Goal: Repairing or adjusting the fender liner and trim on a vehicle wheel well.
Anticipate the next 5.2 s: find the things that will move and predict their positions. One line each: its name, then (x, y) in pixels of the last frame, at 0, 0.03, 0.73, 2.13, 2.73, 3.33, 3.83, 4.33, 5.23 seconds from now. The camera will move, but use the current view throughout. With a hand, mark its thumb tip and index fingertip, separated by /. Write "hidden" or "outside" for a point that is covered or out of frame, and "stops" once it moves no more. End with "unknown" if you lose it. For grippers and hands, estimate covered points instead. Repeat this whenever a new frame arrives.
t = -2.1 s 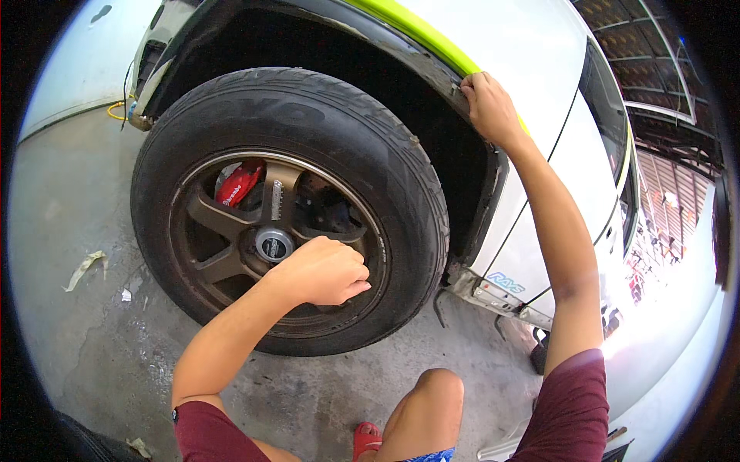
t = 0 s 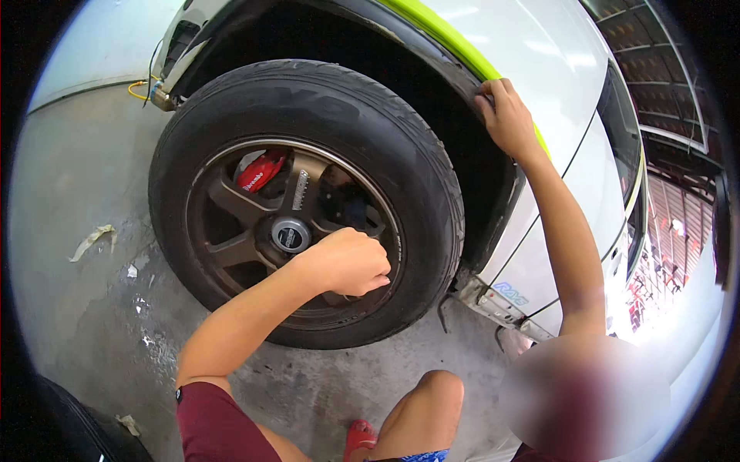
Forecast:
left hand: (382, 282)/(365, 277) (382, 282)/(365, 277) (383, 293)/(367, 287) (391, 295)/(376, 287) (358, 235)/(361, 233) (295, 172)/(293, 178) (198, 139)/(191, 150) (195, 60)/(175, 59) (211, 51)/(210, 43)
right hand: (481, 99)/(484, 90) (478, 96)/(481, 87) (464, 65)/(466, 66) (458, 77)/(468, 69) (415, 140)/(398, 119) (228, 270)/(218, 260) (168, 325)/(174, 330) (173, 333)/(174, 340) (235, 356)/(243, 360)

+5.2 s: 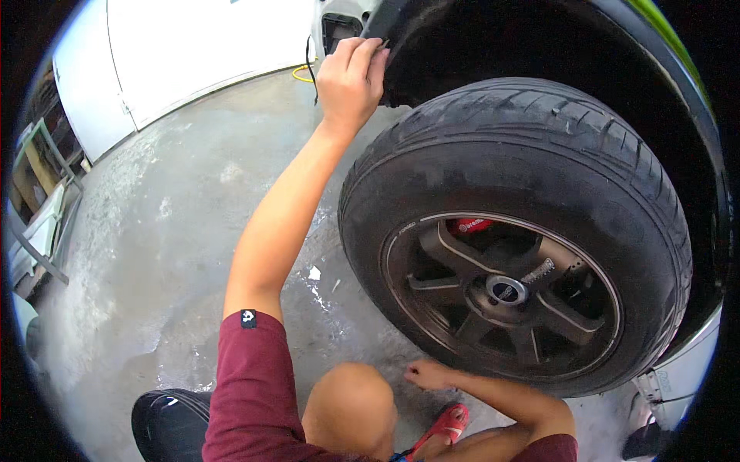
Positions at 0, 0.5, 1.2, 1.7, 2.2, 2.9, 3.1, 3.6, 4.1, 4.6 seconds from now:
wide strip of white masking tape: hidden hidden hidden hidden hidden hidden (354, 56) (346, 69) (345, 67) (338, 81)
left hand: (386, 53)/(380, 43) (378, 47)/(372, 43) (362, 48)/(359, 39) (357, 45)/(354, 43) (354, 48)/(351, 41) (356, 56)/(358, 52) (350, 66)/(350, 63) (343, 78)/(331, 78) (341, 66)/(343, 88) (330, 84)/(327, 105)
right hand: (403, 376)/(409, 379) (369, 364)/(373, 366) (355, 345)/(361, 348) (359, 345)/(366, 348) (362, 345)/(370, 348) (365, 343)/(370, 346) (367, 344)/(372, 346) (370, 345)/(376, 348) stops

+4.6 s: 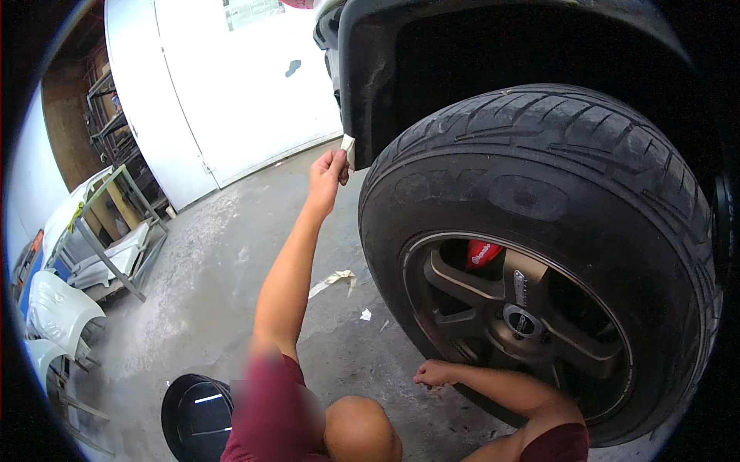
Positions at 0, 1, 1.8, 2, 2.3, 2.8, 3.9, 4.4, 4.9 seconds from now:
wide strip of white masking tape: (347, 146) (342, 164) (339, 179) (336, 182) (327, 178) (360, 291) (464, 355) (489, 413) hidden
left hand: (341, 149)/(343, 165) (331, 181)/(330, 196) (323, 201)/(321, 215) (317, 201)/(313, 210) (303, 192)/(298, 198) (346, 302)/(349, 296) (358, 158)/(372, 173) (360, 156)/(376, 166) (363, 157)/(375, 166)
right hand: (412, 381)/(417, 384) (420, 377)/(425, 381) (422, 377)/(429, 380) (426, 378)/(430, 382) (430, 379)/(432, 382) (423, 359)/(417, 363) (458, 330)/(453, 336) (488, 392)/(484, 401) (464, 386)/(473, 392)

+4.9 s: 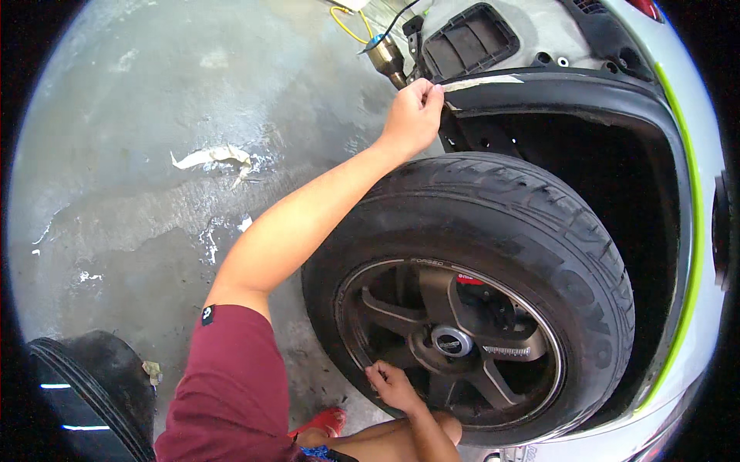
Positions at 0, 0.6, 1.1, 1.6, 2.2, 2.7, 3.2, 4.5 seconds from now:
left hand: (440, 87)/(435, 104) (441, 99)/(444, 111) (445, 96)/(442, 111) (425, 83)/(416, 100) (451, 107)/(444, 122) (445, 99)/(444, 114) (437, 75)/(427, 71) (502, 70)/(491, 63)
right hand: (367, 371)/(368, 376) (364, 377)/(367, 374) (362, 378)/(364, 376) (360, 378)/(362, 376) (359, 381)/(361, 379) (359, 382)/(360, 378) (358, 380)/(358, 376) (364, 393)/(359, 388)

